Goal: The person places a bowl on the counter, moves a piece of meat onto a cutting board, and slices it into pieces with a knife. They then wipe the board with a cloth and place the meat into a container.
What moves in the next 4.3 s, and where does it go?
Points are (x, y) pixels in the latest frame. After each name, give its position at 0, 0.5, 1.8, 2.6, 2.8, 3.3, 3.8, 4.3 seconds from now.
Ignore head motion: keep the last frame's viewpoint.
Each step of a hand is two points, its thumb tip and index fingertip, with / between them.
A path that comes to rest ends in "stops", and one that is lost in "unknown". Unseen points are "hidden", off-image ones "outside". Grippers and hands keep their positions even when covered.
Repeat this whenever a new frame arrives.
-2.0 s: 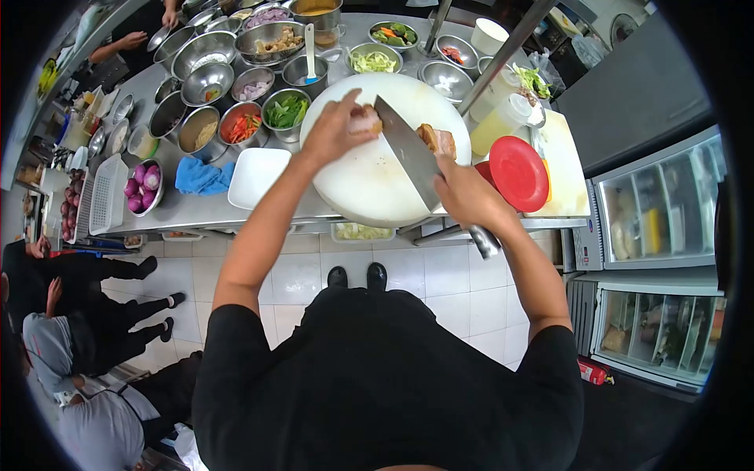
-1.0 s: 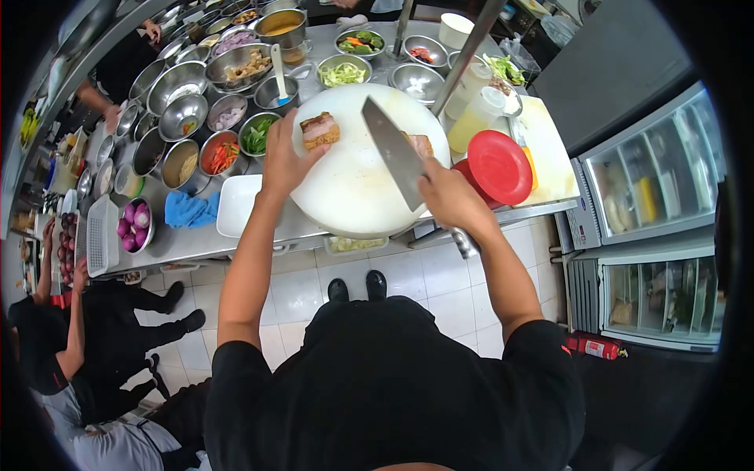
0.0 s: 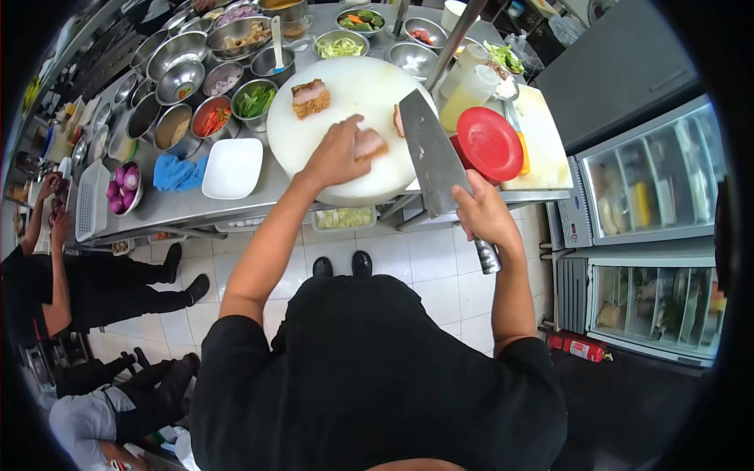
steel cleaver: (439, 168) (407, 190) (381, 176) (369, 176) (372, 182) (413, 180) (397, 165) (381, 159)
pink layered pork belly piece: (369, 144) (359, 162) (355, 162) (350, 164) (350, 164) (365, 161) (354, 152) (357, 157)
left hand: (370, 164)/(359, 121) (358, 180)/(350, 152) (357, 179)/(350, 152) (348, 174)/(343, 157) (350, 176)/(342, 159) (368, 180)/(354, 139) (351, 159)/(347, 135) (354, 157)/(350, 141)
right hand: (453, 190)/(457, 192) (430, 202)/(442, 208) (396, 186)/(410, 190) (386, 186)/(400, 192) (391, 196)/(403, 198) (430, 190)/(441, 194) (420, 173)/(430, 177) (403, 169)/(416, 175)

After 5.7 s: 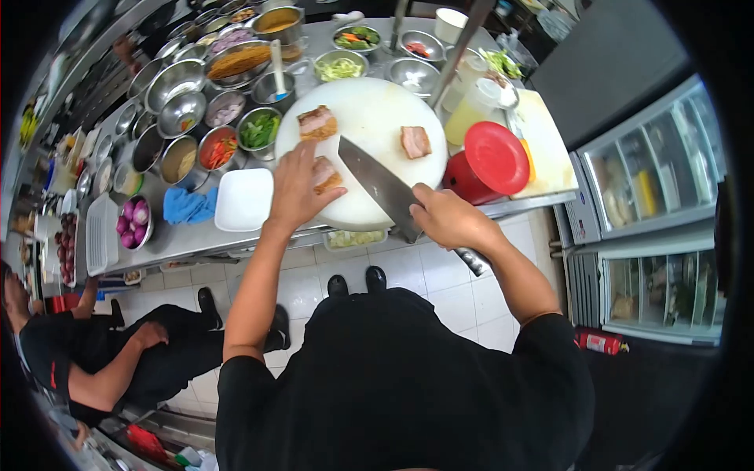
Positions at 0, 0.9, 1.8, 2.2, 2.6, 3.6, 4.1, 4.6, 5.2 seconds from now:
steel cleaver: (395, 195) (476, 193) (438, 197) (418, 183) (422, 183) (445, 177) (441, 184) (434, 192) (425, 198)
browned pork belly piece: (415, 141) (401, 161) (388, 181) (387, 180) stops
left hand: (338, 190)/(315, 140) (416, 172)/(394, 145) (385, 194)/(383, 166) (386, 193)/(384, 169) (385, 191)/(382, 166) (354, 252)/(347, 217) (357, 257)/(347, 216) (378, 198)/(366, 171) (383, 191)/(372, 170)
right hand: (416, 212)/(426, 213) (490, 214)/(492, 219) (463, 205)/(475, 206) (444, 199)/(453, 195) (440, 186)/(449, 187) (465, 195)/(477, 199) (456, 191)/(472, 210) (455, 206)/(462, 203) (454, 209)/(462, 204)

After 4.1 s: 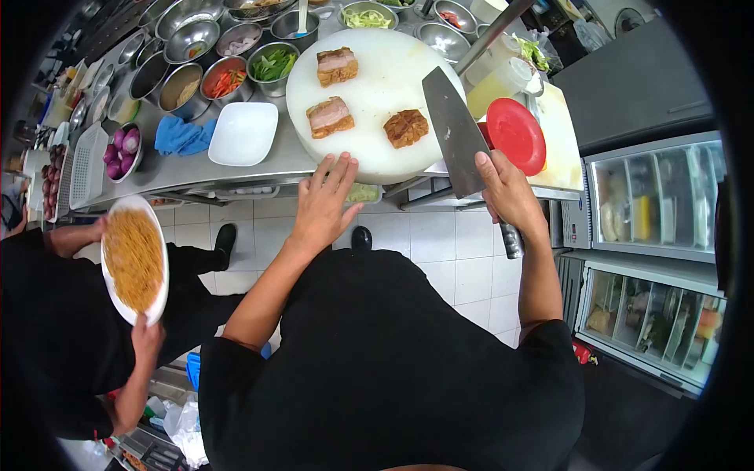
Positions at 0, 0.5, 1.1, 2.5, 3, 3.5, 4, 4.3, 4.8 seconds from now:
steel cleaver: (462, 146) (454, 153) (442, 155) (445, 121) (443, 134) (451, 131) (440, 124) (438, 128) (443, 107)
left hand: (356, 208)/(354, 162) (391, 149)/(383, 119) (396, 143)/(388, 120) (400, 147)/(384, 115) (412, 142)/(398, 101) (411, 134)/(405, 105) (410, 130)/(405, 115) (410, 131)/(405, 116) (374, 109)/(357, 79)
right hand: (477, 156)/(488, 180) (473, 172)/(480, 171) (473, 173)/(480, 171) (464, 135)/(472, 136) (466, 148)/(472, 150) (478, 147)/(485, 150) (459, 136)/(467, 139) (455, 142)/(463, 143) (470, 131)/(471, 125)

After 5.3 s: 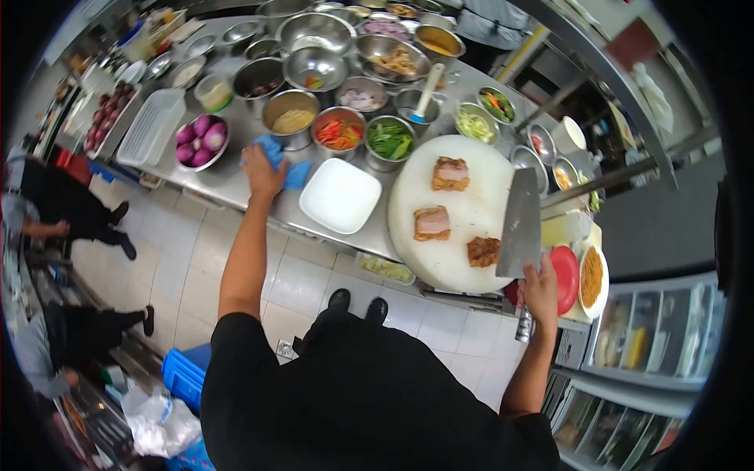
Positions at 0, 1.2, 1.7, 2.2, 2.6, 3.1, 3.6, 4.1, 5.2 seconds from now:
steel cleaver: (520, 238) (514, 245) (515, 196) (500, 192) (510, 203) stops
browned pork belly piece: (483, 251) (483, 251) (483, 251) (483, 251) (483, 251) (483, 251) (486, 258) (465, 239) (433, 226)
blue cloth: (280, 162) (481, 196) (451, 271) (283, 256) (270, 174) (283, 186) stops
left hand: (285, 159)/(259, 143) (471, 156)/(501, 158) (451, 262)/(452, 233) (285, 225)/(259, 211) (282, 173)/(257, 159) (455, 259)/(485, 237) (467, 256)/(502, 260) (445, 239)/(480, 237) (413, 226)/(451, 221)
right hand: (527, 261)/(526, 257) (530, 273)/(517, 263) (518, 234)/(522, 214) (506, 228)/(509, 212) (514, 234)/(519, 224) (520, 264)/(528, 256) (478, 271)/(499, 262) (457, 253)/(479, 242) (419, 245)/(448, 234)

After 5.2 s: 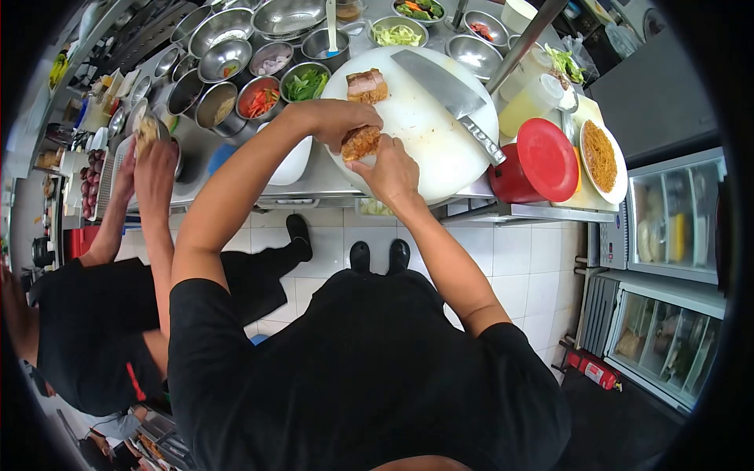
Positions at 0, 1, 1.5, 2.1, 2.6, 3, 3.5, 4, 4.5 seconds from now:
thick pork belly chunk: (366, 86) (366, 86) (359, 97) (368, 98) (365, 86) (364, 84) (374, 86) (282, 135) (283, 157)
pink layered pork belly piece: (353, 150) (354, 149) (358, 77) (362, 86) (357, 76) (355, 76) (362, 77) (265, 131) (271, 157)
browned pork belly piece: (360, 142) (363, 146) (370, 75) (373, 86) (367, 76) (365, 74) (373, 75) (275, 130) (277, 154)
left hand: (336, 150)/(378, 130) (341, 152)/(372, 136) (344, 81)/(382, 66) (343, 84)/(392, 69) (340, 79)/(382, 57) (337, 77)/(376, 55) (348, 79)/(378, 59) (269, 150)/(254, 114) (281, 173)/(260, 149)
right hand: (350, 166)/(381, 146) (348, 167)/(378, 152) (350, 94)/(383, 82) (339, 108)/(394, 78) (350, 93)/(382, 75) (346, 95)/(377, 75) (349, 91)/(381, 76) (283, 143)/(275, 111) (293, 160)/(273, 146)

